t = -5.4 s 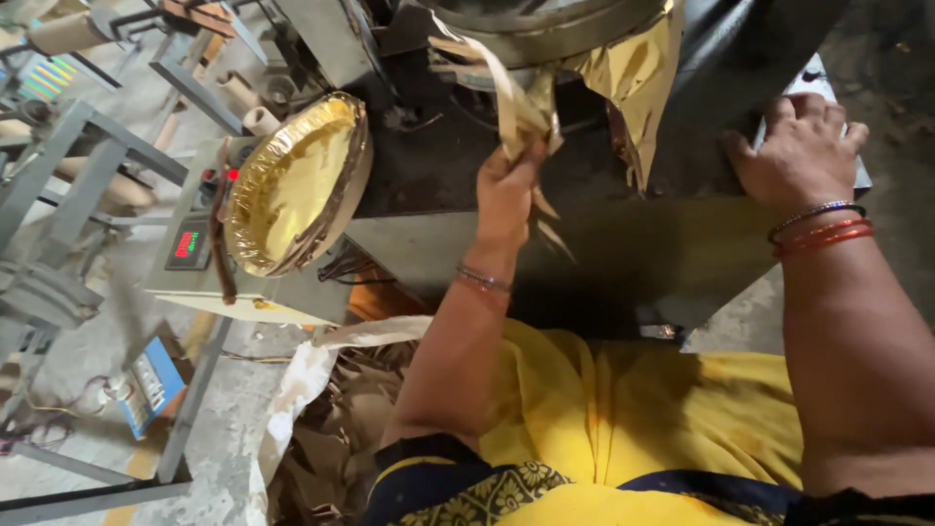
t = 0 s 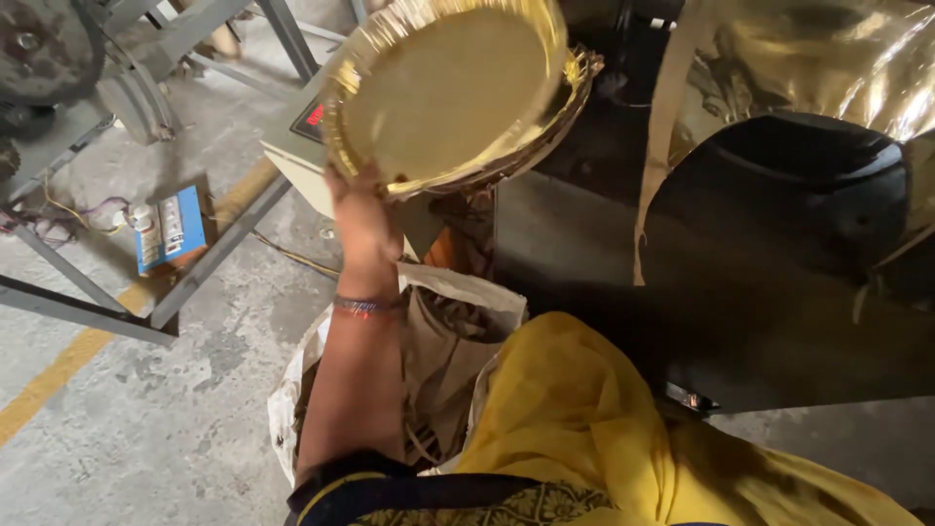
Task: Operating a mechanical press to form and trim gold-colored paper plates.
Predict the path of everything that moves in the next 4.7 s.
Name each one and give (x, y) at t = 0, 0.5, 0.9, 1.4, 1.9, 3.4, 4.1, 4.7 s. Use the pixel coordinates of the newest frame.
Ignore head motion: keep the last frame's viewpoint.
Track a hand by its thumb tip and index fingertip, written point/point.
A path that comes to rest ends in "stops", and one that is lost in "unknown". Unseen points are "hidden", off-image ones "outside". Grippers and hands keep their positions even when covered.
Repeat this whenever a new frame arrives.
gold foil paper sheet: (804, 66) (804, 66) (795, 73) (810, 89) (811, 93) (810, 96) (777, 106) (817, 132)
gold paper plate: (446, 91) (471, 85) (488, 98) stops
left hand: (369, 164)/(341, 144) (436, 149)/(395, 107) (659, 128)/(614, 102) (676, 125)/(671, 129) (645, 114)/(649, 128) (674, 114)/(672, 123) (675, 129)/(676, 138) (858, 160)/(832, 150)

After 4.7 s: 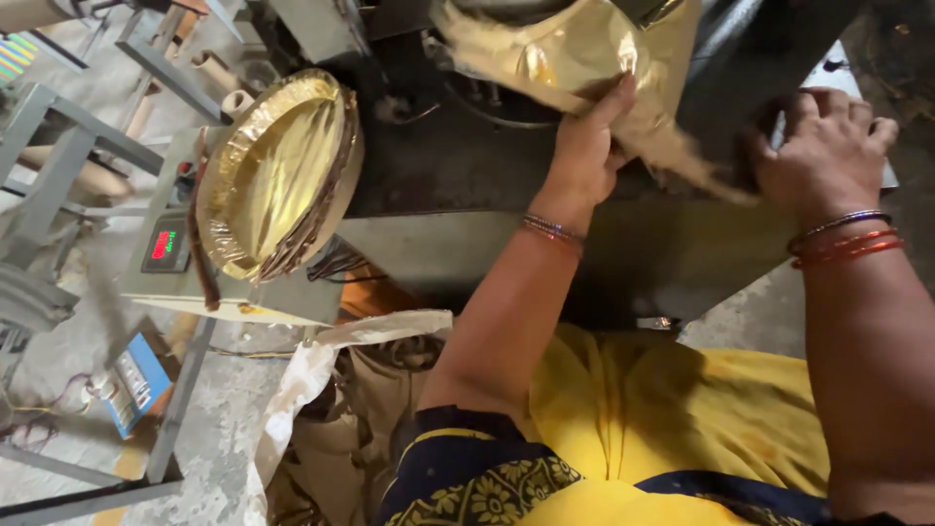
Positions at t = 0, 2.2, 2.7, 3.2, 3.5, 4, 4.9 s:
left hand: (628, 80)/(611, 76) (403, 386)/(392, 367) (430, 385)/(413, 363) (448, 416)/(447, 401) (461, 400)/(457, 390) (553, 260)/(549, 220) (584, 25)/outside

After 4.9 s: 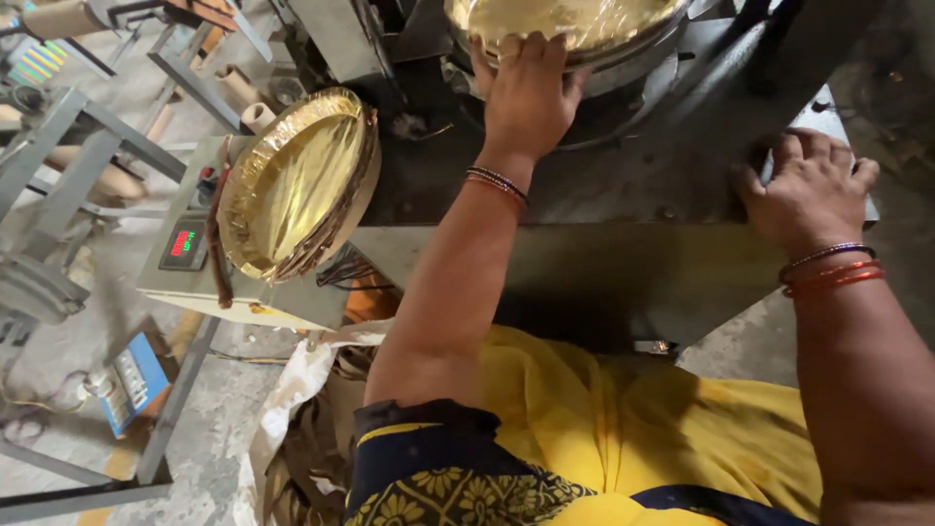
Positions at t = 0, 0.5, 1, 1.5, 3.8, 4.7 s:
gold paper plate: (567, 20) (552, 220) (570, 283) (535, 318) (531, 312) (284, 201)
left hand: (574, 69)/(561, 37) (514, 332)/(522, 324) (498, 401)/(457, 354) (404, 336)/(426, 310) (402, 338)/(407, 312) (287, 211)/(218, 200)
right hand: (736, 169)/(781, 132) (737, 197)/(758, 180) (649, 327)/(653, 308) (676, 365)/(639, 317) (699, 334)/(682, 325) (705, 345)/(705, 328)

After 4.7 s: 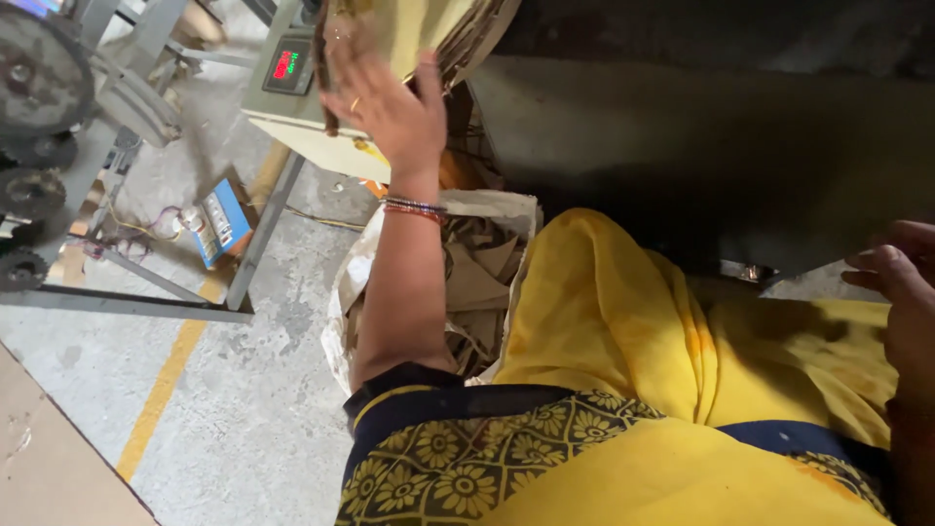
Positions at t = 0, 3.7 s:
brown wooden stick: (321, 66) (509, 92)
left hand: (410, 44)/(339, 23) (473, 228)/(476, 216)
right hand: (889, 254)/(891, 236) (882, 392)/(882, 335)

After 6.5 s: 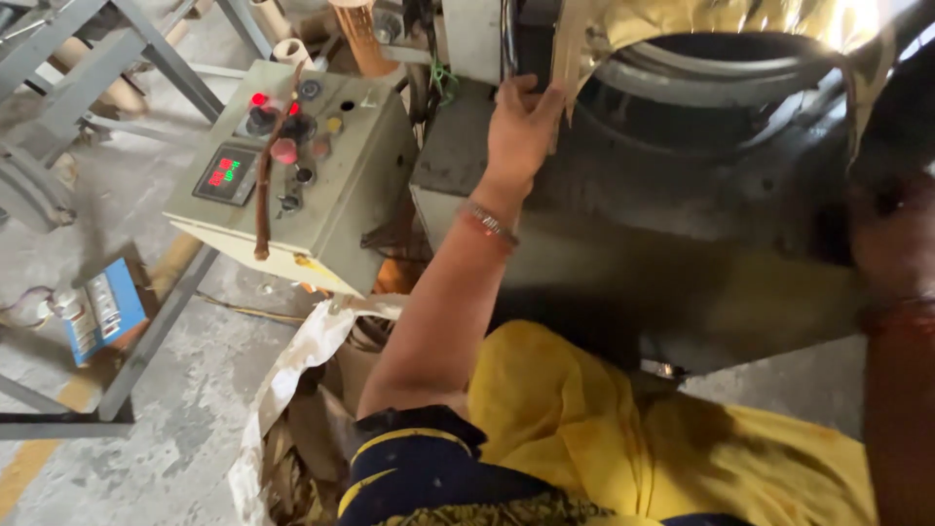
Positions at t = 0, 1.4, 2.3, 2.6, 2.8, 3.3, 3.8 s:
gold foil paper sheet: (716, 18) (585, 33) (579, 55) (583, 61) (583, 61) (576, 51) (816, 122)
left hand: (559, 83)/(540, 79) (542, 63)/(552, 93) (544, 66)/(558, 97) (540, 64)/(565, 86) (546, 63)/(567, 86) (566, 67)/(572, 75) (794, 164)/(788, 163)
right hand: (857, 198)/(891, 194) (836, 206)/(860, 201) (838, 212)/(866, 211) (836, 217)/(865, 209) (840, 215)/(859, 218) stops

